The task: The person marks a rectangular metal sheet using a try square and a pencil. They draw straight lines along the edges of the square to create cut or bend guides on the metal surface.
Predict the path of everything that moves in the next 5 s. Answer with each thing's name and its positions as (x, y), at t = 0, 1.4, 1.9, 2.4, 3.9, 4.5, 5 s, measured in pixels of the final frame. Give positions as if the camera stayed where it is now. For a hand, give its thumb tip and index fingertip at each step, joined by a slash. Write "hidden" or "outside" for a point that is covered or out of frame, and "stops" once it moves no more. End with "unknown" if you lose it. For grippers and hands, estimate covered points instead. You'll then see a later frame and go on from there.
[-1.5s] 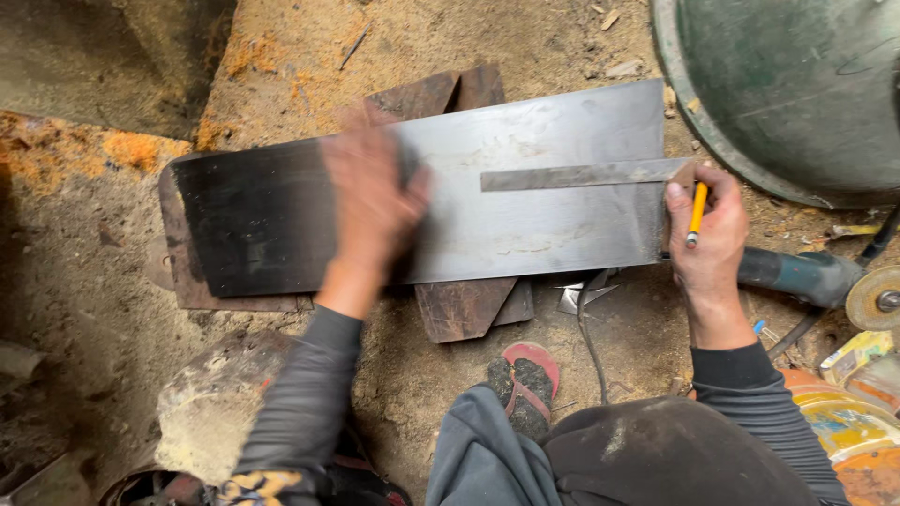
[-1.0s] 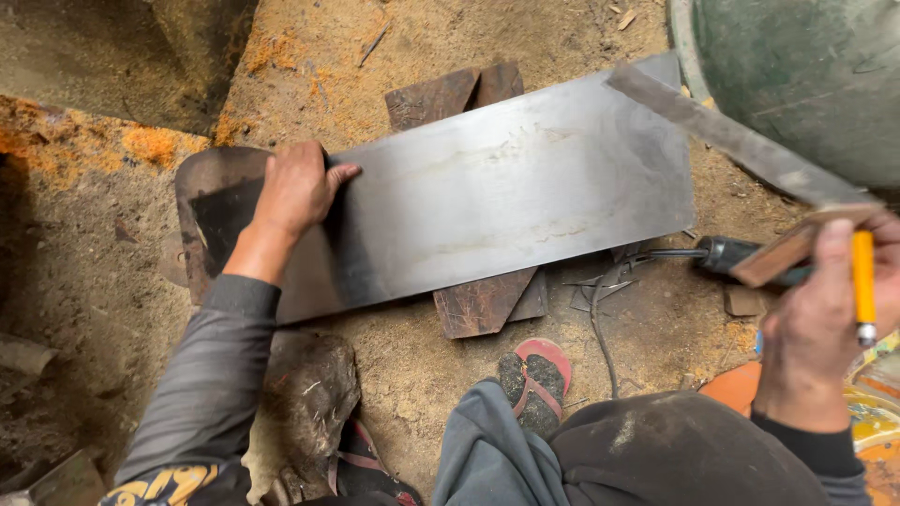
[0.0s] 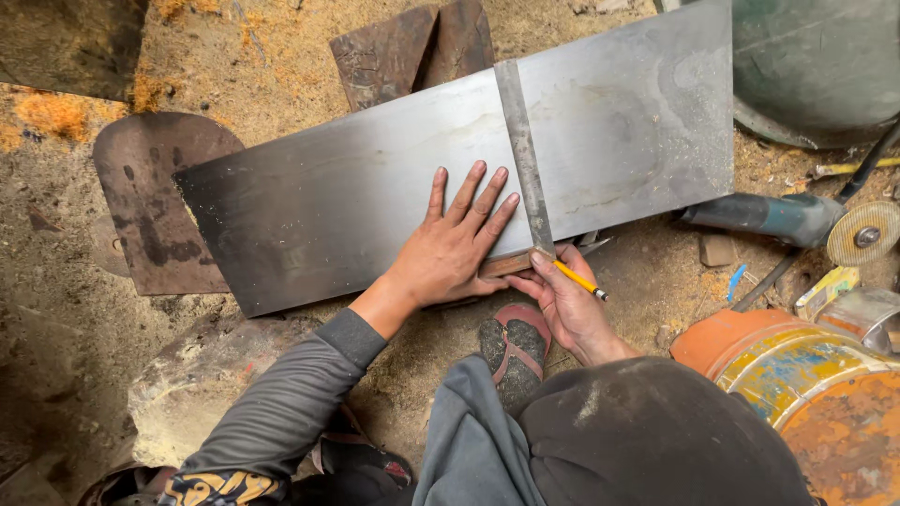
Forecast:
metal try square: (529, 190) (524, 178) (525, 175) (522, 177) (534, 179) (543, 165) (554, 169)
yellow pencil: (574, 275) (576, 278) (575, 278) (574, 277) (585, 109) (611, 110) (585, 89)
left hand: (507, 289)/(512, 194) (511, 283)/(534, 207) (510, 281)/(534, 205) (510, 282)/(534, 205) (507, 289)/(540, 211) (519, 285)/(548, 206) (524, 281)/(557, 203)

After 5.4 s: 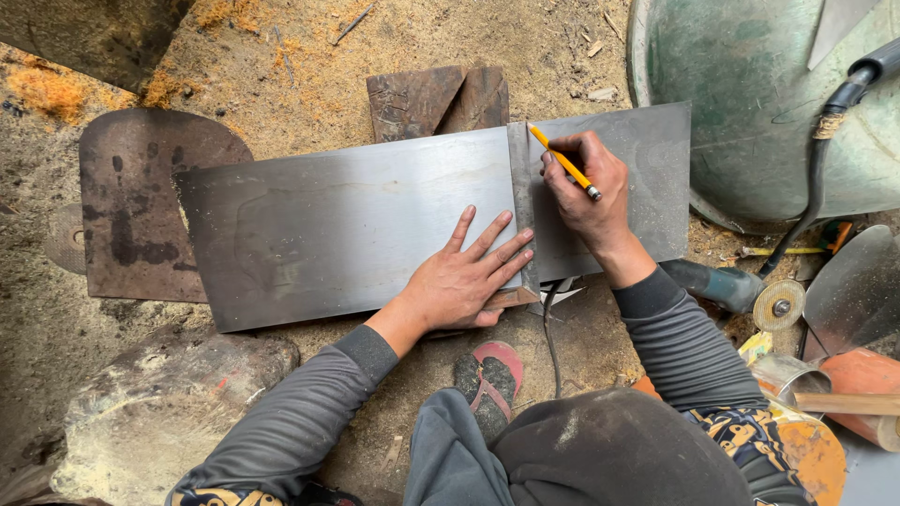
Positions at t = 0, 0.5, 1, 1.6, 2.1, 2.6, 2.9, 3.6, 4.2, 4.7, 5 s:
rectangular metal sheet: (442, 218) (442, 218) (442, 218) (442, 218) (442, 218) (442, 218) (442, 218) (477, 214) stops
metal try square: (523, 218) (523, 216) (525, 217) (527, 213) (527, 215) (527, 214) (529, 216) (461, 251) (380, 257) stops
yellow pencil: (564, 160) (560, 166) (560, 167) (572, 252) (561, 166) (585, 316) (593, 306) (609, 291) (584, 324) (530, 315) (517, 316)
left hand: (494, 323)/(528, 251) (494, 322)/(529, 250) (496, 324)/(530, 250) (496, 320)/(532, 247) (496, 317)/(532, 249) (497, 322)/(533, 247) (495, 323)/(531, 249) (424, 339)/(420, 324) (363, 353)/(388, 306) (360, 364)/(394, 292) (354, 372)/(391, 288)
right hand: (549, 154)/(558, 148) (546, 163)/(558, 154) (547, 162)/(558, 155) (558, 245)/(568, 237) (546, 160)/(559, 154) (571, 317)/(579, 308) (602, 285)/(578, 293) (601, 262)/(591, 278) (618, 308)/(577, 323) (545, 312)/(517, 323) (530, 310)/(504, 322)

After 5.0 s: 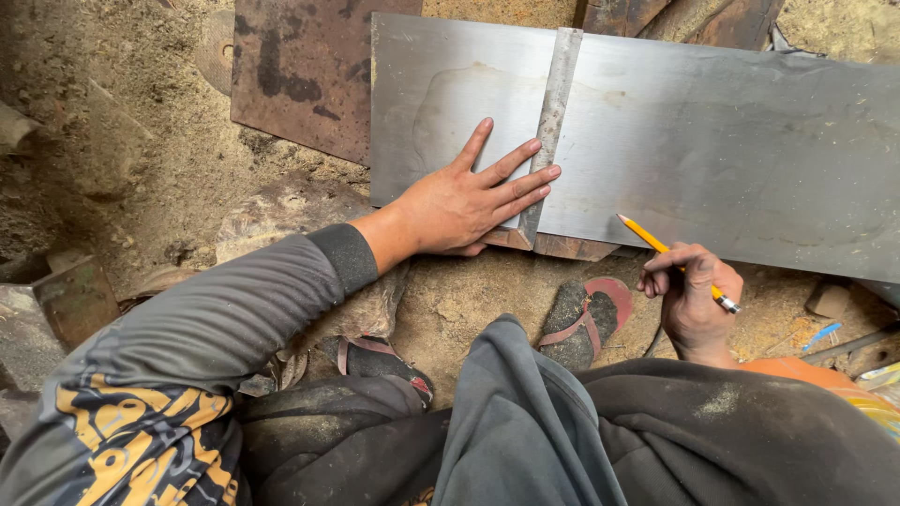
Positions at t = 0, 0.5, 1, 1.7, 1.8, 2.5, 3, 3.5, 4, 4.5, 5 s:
yellow pencil: (679, 263) (677, 263) (683, 244) (692, 229) (695, 228) (689, 227) (644, 201) (637, 180) stops
left hand: (472, 259)/(546, 185) (484, 242)/(534, 177) (485, 240)/(540, 173) (487, 231)/(539, 171) (482, 235)/(536, 171) (493, 231)/(541, 169) (485, 233)/(537, 171) stops
right hand: (705, 259)/(653, 267) (705, 261)/(652, 267) (716, 251)/(656, 250) (733, 236)/(671, 234) (739, 232)/(672, 232) (730, 230)/(670, 230) (641, 198)/(640, 182) (638, 177)/(632, 167) (634, 177)/(629, 169) stops

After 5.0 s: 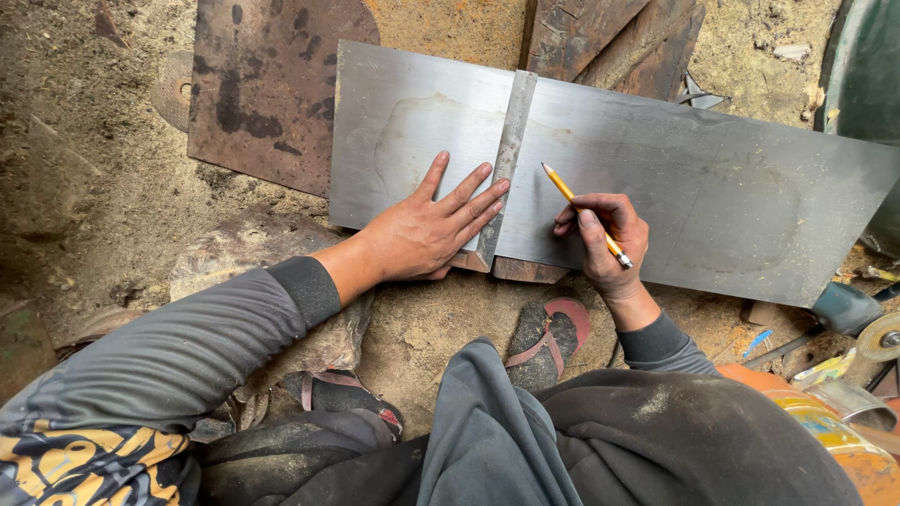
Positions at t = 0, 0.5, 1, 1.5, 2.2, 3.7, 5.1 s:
rectangular metal sheet: (598, 181) (598, 181) (598, 181) (598, 181) (598, 181) (641, 235) (611, 203)
metal try square: (502, 177) (506, 180) (504, 180) (504, 181) (507, 180) (525, 194) (537, 169)
yellow pencil: (586, 215) (586, 218) (585, 218) (586, 215) (563, 142) (690, 313) (565, 320)
left hand: (448, 263)/(498, 200) (445, 268)/(497, 204) (444, 270)/(497, 204) (447, 268)/(499, 205) (444, 271)/(498, 208) (442, 265)/(522, 213) (441, 237)/(522, 199)
right hand: (585, 211)/(579, 202) (585, 215)/(580, 206) (585, 214)/(579, 206) (586, 210)/(584, 199) (550, 137)/(563, 125) (671, 348)/(693, 311) (539, 334)/(552, 310)

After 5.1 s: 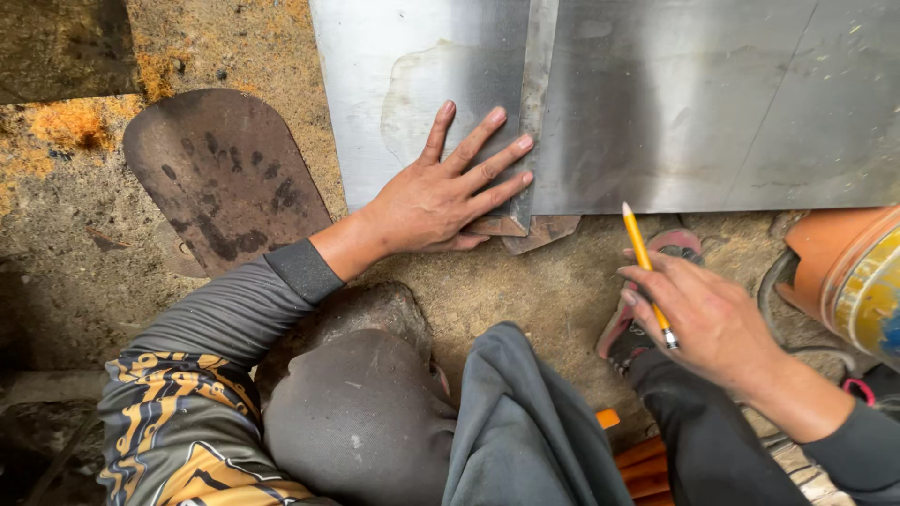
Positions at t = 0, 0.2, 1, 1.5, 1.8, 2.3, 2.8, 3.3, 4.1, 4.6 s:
yellow pencil: (648, 274) (631, 294) (615, 298) (631, 298) (629, 300) (628, 296) (611, 180) (612, 164) (598, 76) (583, 103)
left hand: (481, 250)/(533, 175) (473, 256)/(525, 185) (452, 260)/(526, 188) (459, 254)/(530, 179) stops
right hand: (626, 302)/(628, 271) (616, 318)/(618, 287) (595, 324)/(597, 297) (614, 320)/(616, 299) (613, 323)/(613, 299) (610, 311)/(613, 267) (596, 195)/(612, 155) (595, 179)/(611, 141) (579, 91)/(599, 52) (572, 118)/(577, 76)

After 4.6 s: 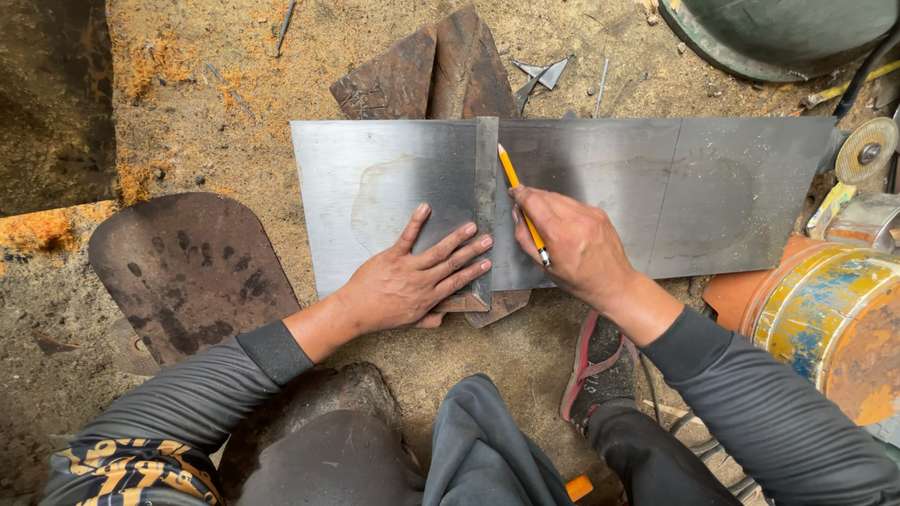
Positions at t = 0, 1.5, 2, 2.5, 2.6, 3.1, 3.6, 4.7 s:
rectangular metal sheet: (560, 202) (560, 202) (560, 202) (560, 202) (560, 202) (560, 202) (578, 211) (549, 190)
metal try square: (484, 222) (486, 220) (484, 220) (498, 223) (493, 232) (714, 339) (894, 418) hidden
yellow pencil: (523, 204) (519, 188) (525, 375) (763, 415) (729, 396) (711, 410) (851, 452) (750, 296)
left hand: (432, 329)/(488, 260) (431, 327)/(488, 259) (437, 328)/(491, 259) (434, 303)/(470, 271) (428, 310)/(466, 275) (596, 422)/(654, 377) (514, 201)/(490, 136) (300, 119)/(256, 62)
right hand: (516, 215)/(516, 184) (512, 207)/(514, 181) (526, 391)/(530, 378) (774, 397)/(762, 390) (746, 367)/(720, 362) (691, 391)/(663, 376) (886, 408)/(859, 423) (739, 292)/(732, 291)

